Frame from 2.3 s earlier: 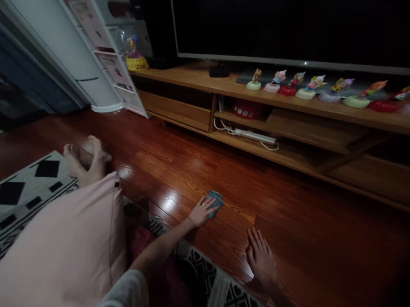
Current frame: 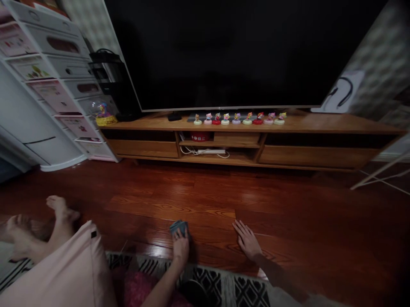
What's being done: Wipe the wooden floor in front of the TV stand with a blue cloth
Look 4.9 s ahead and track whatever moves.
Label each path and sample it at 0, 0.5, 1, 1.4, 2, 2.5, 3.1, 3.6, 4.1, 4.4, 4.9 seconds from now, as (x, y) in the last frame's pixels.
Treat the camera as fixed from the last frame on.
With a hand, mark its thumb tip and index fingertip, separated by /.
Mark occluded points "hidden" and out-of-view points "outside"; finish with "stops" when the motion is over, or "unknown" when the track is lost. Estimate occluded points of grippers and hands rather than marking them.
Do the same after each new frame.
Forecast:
blue cloth: (179, 229) (165, 227) (193, 230) (185, 233) (170, 231) (197, 225) (218, 242) (192, 230) (182, 222) (177, 228) (203, 230)
left hand: (182, 241)/(186, 230) (169, 236)/(172, 225) (191, 242)/(198, 232) (187, 245)/(191, 235) (175, 240)/(177, 230) (195, 241)/(201, 229) (212, 256)/(222, 247) (190, 246)/(197, 234) (180, 239)/(186, 225) (178, 242)/(184, 229) (198, 248)/(207, 235)

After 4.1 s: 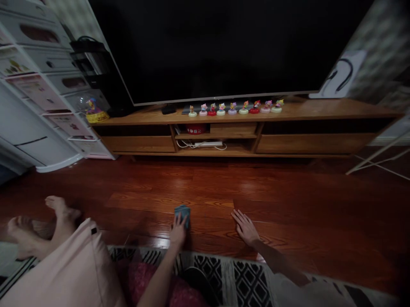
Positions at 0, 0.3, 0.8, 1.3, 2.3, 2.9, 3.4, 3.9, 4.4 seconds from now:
blue cloth: (182, 215) (178, 221) (203, 221) (195, 223) (195, 218) (222, 239) (223, 236) (236, 214) (217, 231)
left hand: (181, 230)/(186, 217) (179, 234)/(185, 221) (199, 238)/(207, 225) (186, 242)/(186, 221) (190, 251)/(192, 231) stops
right hand: (238, 225)/(230, 213) (238, 225)/(230, 213) (238, 225)/(230, 213) (199, 243)/(192, 225) (196, 233)/(191, 222) (219, 252)/(215, 236) (227, 252)/(215, 235) (229, 220)/(230, 207) (213, 243)/(209, 228)

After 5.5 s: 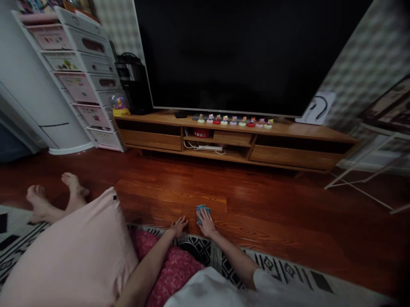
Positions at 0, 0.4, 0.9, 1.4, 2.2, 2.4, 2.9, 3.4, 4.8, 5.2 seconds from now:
blue cloth: (203, 213) (229, 217) (214, 230) (212, 211) (209, 216) (209, 231) (205, 210) (206, 216) (208, 228) (205, 210)
right hand: (198, 224)/(196, 213) (223, 226)/(222, 215) (210, 241)/(207, 226) (206, 220)/(206, 210) (204, 225)/(203, 214) (208, 246)/(202, 230) (199, 220)/(199, 209) (202, 226)/(200, 214) (204, 239)/(201, 225) (200, 219)/(200, 208)

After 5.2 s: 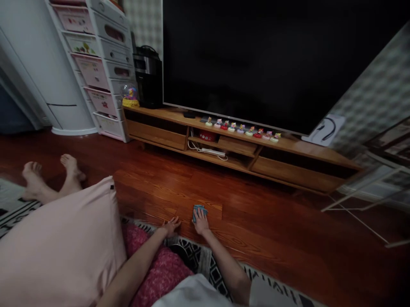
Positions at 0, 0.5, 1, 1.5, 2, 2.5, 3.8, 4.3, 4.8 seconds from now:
blue cloth: (199, 213) (200, 220) (202, 233) (218, 214) (214, 232) (208, 226) (201, 211) (197, 231) (189, 227)
right hand: (193, 221)/(194, 211) (195, 231)/(194, 218) (199, 246)/(196, 230) (211, 220)/(213, 210) (208, 241)/(209, 228) (202, 237)/(202, 223) (195, 219)/(196, 208) (191, 245)/(190, 229) (184, 232)/(186, 220)

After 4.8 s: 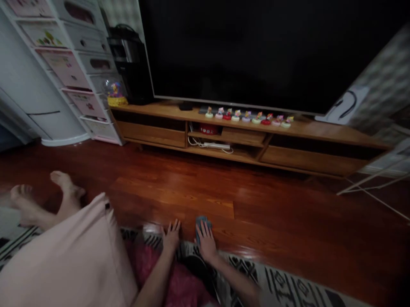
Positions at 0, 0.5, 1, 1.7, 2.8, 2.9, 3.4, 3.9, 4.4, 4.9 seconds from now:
blue cloth: (203, 227) (198, 201) (199, 201) (201, 206) (253, 219) (252, 217) (225, 220) (222, 205) (258, 217) (207, 227)
right hand: (199, 233)/(199, 220) (192, 209)/(192, 199) (193, 211)/(193, 200) (195, 213)/(195, 202) (244, 222)/(244, 213) (242, 218)/(245, 209) (224, 233)/(219, 222) (216, 206)/(220, 199) (247, 221)/(251, 212) (206, 238)/(201, 226)

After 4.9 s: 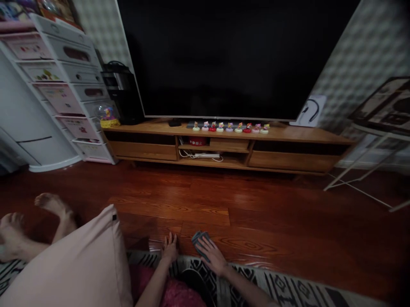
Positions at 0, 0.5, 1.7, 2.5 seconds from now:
blue cloth: (202, 242) (214, 238) hidden (206, 223)
right hand: (201, 254)/(196, 241) (209, 251)/(207, 237) unknown

